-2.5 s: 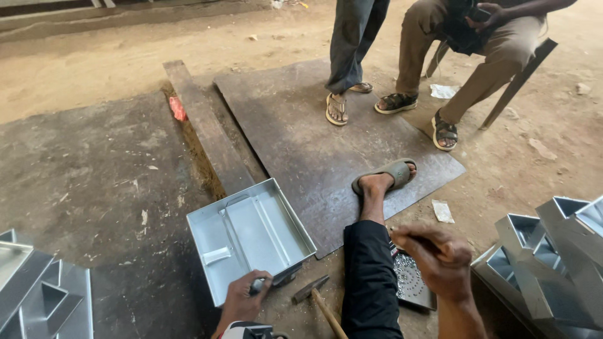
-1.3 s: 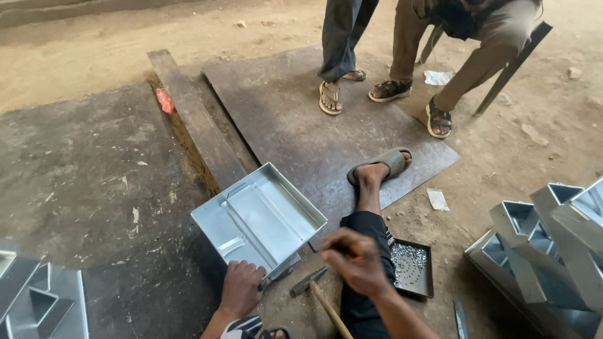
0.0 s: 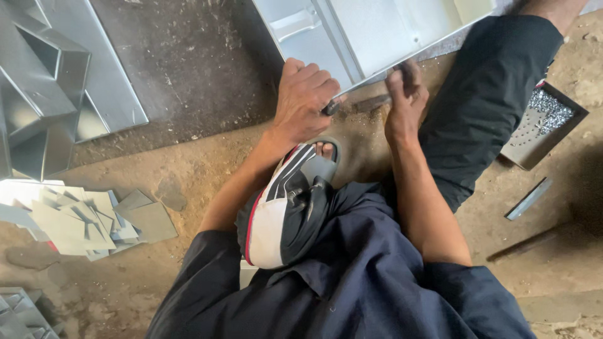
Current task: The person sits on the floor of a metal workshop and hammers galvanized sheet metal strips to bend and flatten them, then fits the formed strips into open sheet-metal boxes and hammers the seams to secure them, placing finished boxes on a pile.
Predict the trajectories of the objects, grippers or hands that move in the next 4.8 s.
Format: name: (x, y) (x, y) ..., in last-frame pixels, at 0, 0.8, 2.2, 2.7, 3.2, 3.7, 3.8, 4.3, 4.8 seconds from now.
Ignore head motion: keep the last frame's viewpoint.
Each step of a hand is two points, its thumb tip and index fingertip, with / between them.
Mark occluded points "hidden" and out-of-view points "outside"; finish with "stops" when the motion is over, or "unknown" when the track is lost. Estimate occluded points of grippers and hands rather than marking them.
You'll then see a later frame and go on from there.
open galvanized sheet-metal box: (363, 9) outside (357, 0) stops
hammer with wooden handle: (384, 121) (384, 121) (405, 104) (528, 94) (584, 170) (585, 190) (471, 128) (384, 129) (388, 136)
steel punch rod: (330, 107) (340, 32) (359, 71) (361, 64) (364, 63) (364, 66) (364, 68) (338, 34) (274, 136)
left hand: (343, 97)/(333, 95) (351, 49)/(354, 32) (349, 57)/(359, 69) (352, 60)/(357, 58) (352, 59)/(361, 58) (345, 58)/(359, 59) (345, 56)/(360, 57) (337, 34)/(341, 23) (300, 123)/(305, 120)
right hand: (385, 76)/(395, 63) (381, 93)/(398, 78) (410, 131)/(414, 149) (478, 146)/(452, 156) (546, 158)/(506, 170) (565, 186)/(514, 190) (447, 151)/(443, 167) (380, 142)/(397, 139) (507, 127)/(508, 123)

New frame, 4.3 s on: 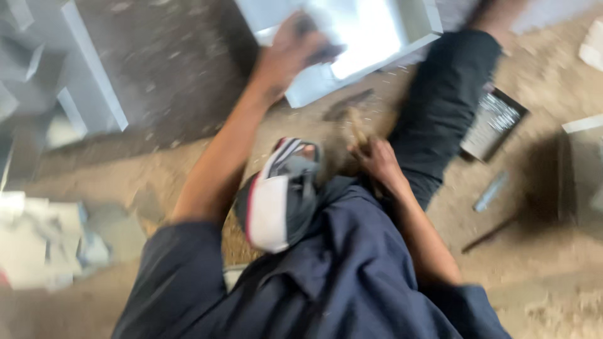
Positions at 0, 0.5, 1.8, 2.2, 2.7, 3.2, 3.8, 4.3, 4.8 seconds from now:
open galvanized sheet-metal box: (334, 19) (334, 19) outside outside (340, 16) (343, 24) (340, 21) (342, 23) (339, 18)
hammer with wooden handle: (359, 132) (363, 138) (363, 138) (363, 138) (404, 165) (351, 56) (338, 55) (343, 54) (361, 48)
steel punch rod: (316, 40) (257, 134) (322, 99) (327, 39) (321, 121) hidden hidden hidden (278, 9)
left hand: (314, 39)/(318, 30) (282, 121)/(286, 119) (320, 86)/(319, 79) (328, 47)/(319, 39) (315, 111)/(319, 108) (319, 111)/(320, 110) (320, 112)/(322, 107) (321, 113)/(323, 107) (297, 14)/(294, 4)
right hand: (356, 144)/(371, 142) (465, 131)/(465, 127) (332, 103)/(334, 101) (336, 76)/(345, 67) (410, 185)/(402, 180) (367, 87)/(380, 108) (360, 87)/(373, 103) (361, 81)/(376, 98) (371, 85)/(385, 97)

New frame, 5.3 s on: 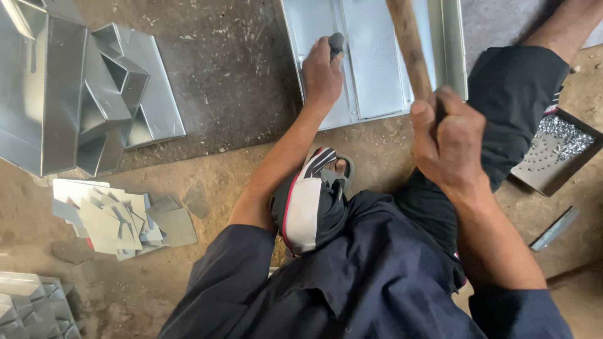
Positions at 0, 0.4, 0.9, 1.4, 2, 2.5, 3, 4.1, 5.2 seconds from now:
open galvanized sheet-metal box: (372, 40) (372, 40) (372, 40) (372, 40) (372, 40) (372, 40) (369, 41) (353, 28) (340, 58)
hammer with wooden handle: (413, 52) (392, 39) (430, 44) (503, 32) (401, 174) (390, 167) stops
steel punch rod: (335, 44) (334, 41) (337, 44) (340, 42) (325, 55) (307, 141) (343, 140) (318, 50) (337, 135)
left hand: (341, 54)/(332, 41) (342, 50)/(334, 38) (341, 52)/(333, 36) (341, 53)/(336, 35) (323, 45)/(325, 42) (330, 136)/(334, 130) (350, 136)/(357, 114) (331, 62)/(317, 62) (349, 141)/(343, 129)
right hand: (418, 109)/(425, 123) (410, 89)/(425, 109) (422, 89)/(428, 103) (438, 89)/(438, 104) (391, 190)/(401, 193) (524, 153)/(531, 153) (560, 141)/(551, 145) (385, 70)/(393, 60) (423, 123)/(413, 111)

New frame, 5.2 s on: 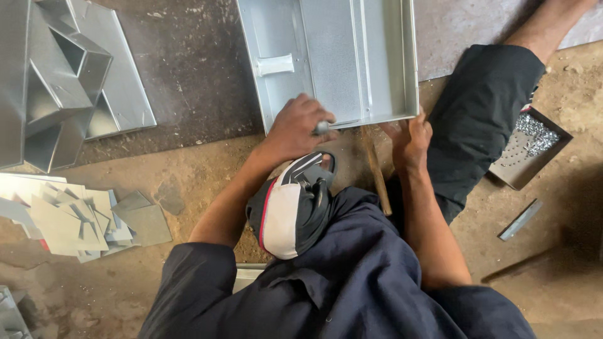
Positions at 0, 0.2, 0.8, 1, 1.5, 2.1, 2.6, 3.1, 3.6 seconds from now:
hammer with wooden handle: (374, 165) (373, 162) (434, 97) (442, 75) (406, 70) (438, 102) (462, 127) (393, 154) (385, 136)
steel punch rod: (322, 128) (313, 64) (366, 42) (361, 26) (387, 35) (367, 38) (363, 25) (271, 125) hidden
left hand: (335, 135)/(328, 122) (331, 61)/(330, 66) (370, 50)/(371, 34) (368, 43)/(367, 29) (364, 49)/(368, 35) (366, 45)/(372, 29) (368, 35)/(366, 18) (275, 128)/(277, 120) (266, 149)/(261, 144)
right hand: (407, 117)/(397, 104) (368, 152)/(374, 150) (403, 124)/(406, 139) (427, 123)/(420, 136) (408, 113)/(409, 140) (530, 115)/(511, 129) (436, 170)/(432, 190) (384, 167)/(390, 175) (431, 62)/(430, 61)

